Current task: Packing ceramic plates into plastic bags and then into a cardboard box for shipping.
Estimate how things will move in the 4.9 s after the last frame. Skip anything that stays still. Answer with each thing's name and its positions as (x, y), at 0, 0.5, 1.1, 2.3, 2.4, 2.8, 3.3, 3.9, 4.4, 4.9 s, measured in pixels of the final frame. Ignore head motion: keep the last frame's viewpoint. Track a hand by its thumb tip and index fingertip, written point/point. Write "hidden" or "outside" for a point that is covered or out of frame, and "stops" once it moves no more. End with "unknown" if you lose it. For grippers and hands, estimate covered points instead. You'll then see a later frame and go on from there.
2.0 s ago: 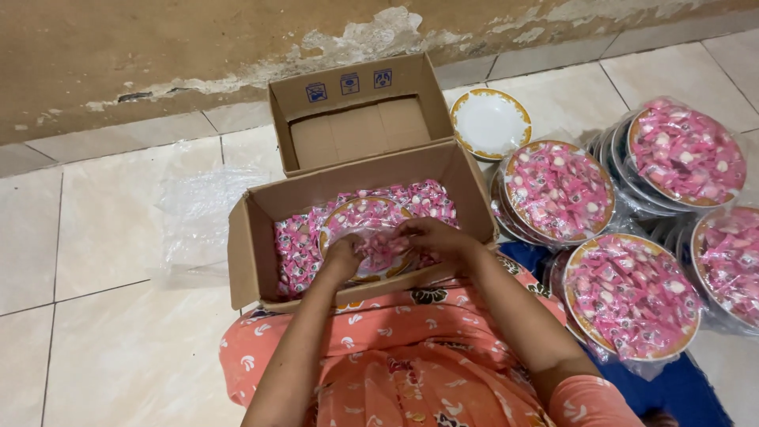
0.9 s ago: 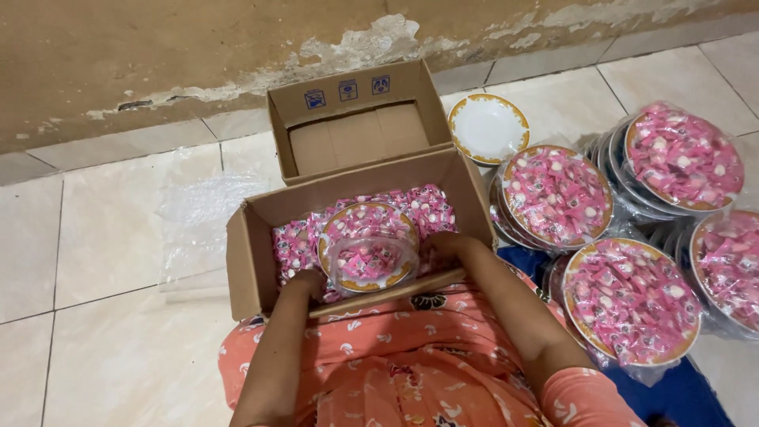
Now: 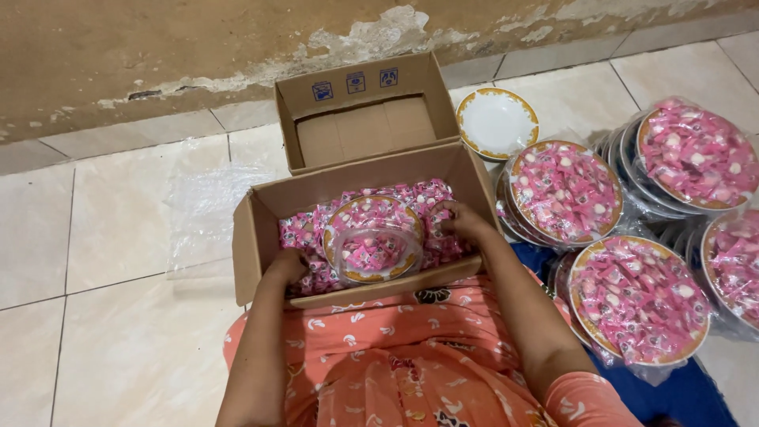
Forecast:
left hand: (305, 271)/(308, 265) (343, 258)/(344, 246) (352, 267)/(350, 248) (353, 265)/(352, 246) (353, 263)/(352, 245) (355, 267)/(350, 239) (320, 244)/(313, 227) (316, 276)/(320, 269) (308, 251)/(288, 224) (324, 237)/(325, 228)
right hand: (435, 226)/(430, 210) (434, 225)/(429, 209) (390, 260)/(369, 243) (379, 272)/(378, 269) (372, 273)/(370, 268) (367, 268)/(366, 259) (406, 203)/(399, 202) (430, 249)/(434, 235) (433, 224)/(431, 191) (427, 208)/(426, 202)

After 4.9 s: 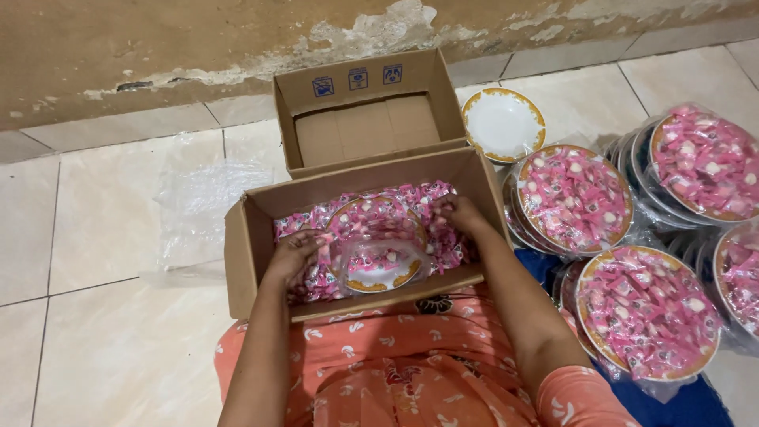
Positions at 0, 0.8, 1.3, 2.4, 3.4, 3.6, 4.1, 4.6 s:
left hand: (326, 243)/(327, 233) (365, 257)/(373, 230) (324, 235)/(324, 232) (314, 254)/(309, 254) (356, 265)/(358, 242) (357, 260)/(361, 240) (329, 295)/(323, 275) (319, 276)/(317, 273)
right hand: (432, 212)/(431, 206) (395, 248)/(391, 243) (427, 219)/(423, 210) (436, 226)/(434, 219) (403, 258)/(389, 245) (405, 253)/(387, 239) (437, 265)/(435, 255) (448, 261)/(444, 256)

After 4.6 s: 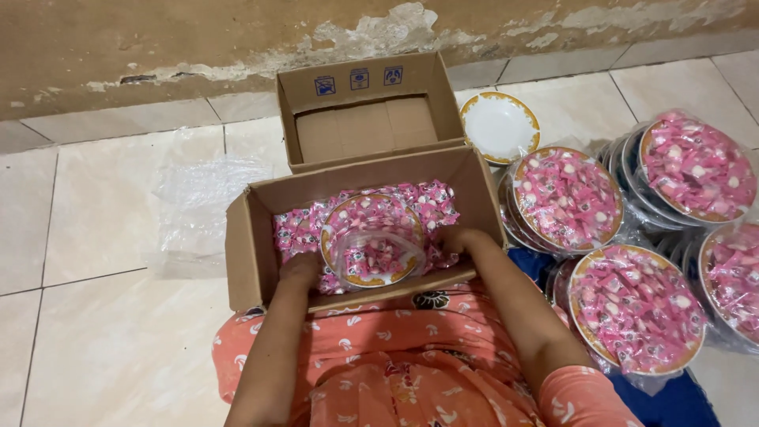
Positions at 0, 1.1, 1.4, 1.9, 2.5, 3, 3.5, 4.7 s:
left hand: (317, 271)/(315, 269) (364, 261)/(370, 233) (361, 262)/(373, 229) (363, 265)/(375, 232) (316, 285)/(314, 266) (324, 285)/(325, 284) (335, 289)/(333, 290) (356, 250)/(361, 243)
right hand: (444, 260)/(440, 254) (431, 225)/(423, 218) (401, 240)/(391, 232) (425, 216)/(418, 201) (438, 268)/(426, 259) (431, 231)/(422, 219) (425, 222)/(420, 201) (426, 218)/(420, 206)

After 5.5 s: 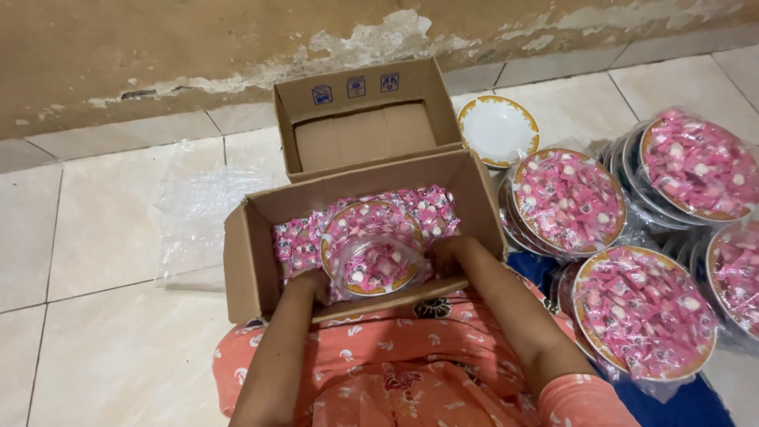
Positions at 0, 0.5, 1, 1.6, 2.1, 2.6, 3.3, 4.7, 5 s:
left hand: (331, 305)/(324, 289) (313, 285)/(319, 279) (328, 254)/(334, 248) (363, 269)/(369, 240) (314, 245)/(318, 244) (331, 302)/(330, 289) (317, 300)/(324, 291) (346, 282)/(351, 263) (358, 271)/(362, 260)
right hand: (434, 280)/(432, 270) (438, 249)/(424, 233) (438, 224)/(431, 212) (424, 223)/(425, 212) (386, 255)/(377, 241) (424, 243)/(428, 238) (434, 278)/(432, 272) (404, 251)/(394, 241) (409, 266)/(409, 246)

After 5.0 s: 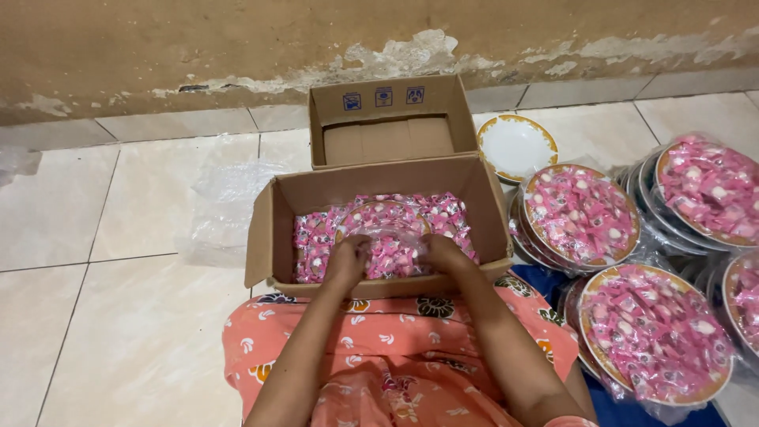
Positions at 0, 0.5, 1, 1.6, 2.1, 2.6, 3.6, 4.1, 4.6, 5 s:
gold-rimmed ceramic plate: (383, 240) (383, 242) (381, 240) (381, 250) (378, 250) (377, 252) (375, 257) (368, 252) (363, 257) (361, 253)
clear plastic bag: (389, 247) (385, 249) (382, 240) (386, 257) (389, 252) (389, 262) (386, 263) (376, 266) (381, 270) (377, 278)
left hand: (366, 254)/(371, 245) (346, 270)/(347, 267) (332, 252)/(323, 242) (332, 274)/(337, 267) (336, 271)/(332, 263) (332, 279)/(334, 274) (309, 274)/(304, 266) (326, 286)/(309, 259) (312, 299)/(317, 302) (296, 331)/(301, 304)
right hand: (417, 262)/(418, 244) (424, 253)/(425, 248) (431, 235)/(435, 228) (439, 258)/(433, 245) (455, 253)/(449, 241) (453, 260)/(450, 256) (470, 268)/(472, 264) (456, 283)/(446, 279) (472, 280)/(459, 266) (467, 291)/(455, 272)

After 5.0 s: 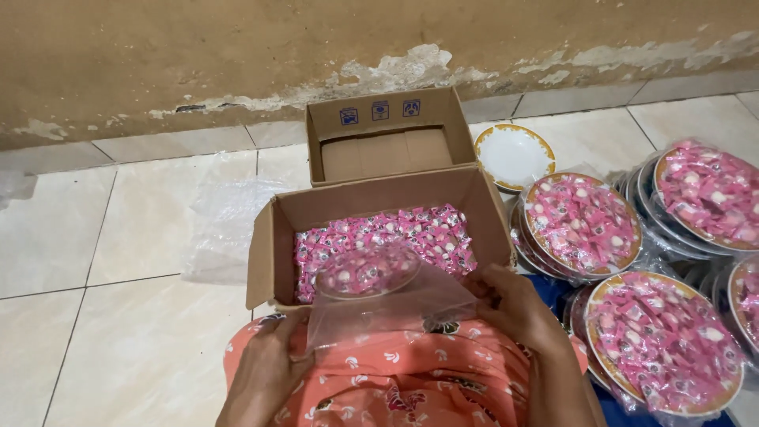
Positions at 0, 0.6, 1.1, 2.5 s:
gold-rimmed ceramic plate: (369, 272) (370, 266) (371, 265) (422, 290)
clear plastic bag: (385, 297) (384, 295) (389, 294) (420, 308)
left hand: (306, 353)/(310, 326) (287, 298)/(295, 289) (319, 258)/(326, 263) (345, 286)/(357, 278)
right hand: (477, 309)/(465, 289) (488, 298)/(485, 292) (471, 277)/(463, 263) (486, 282)/(462, 279)

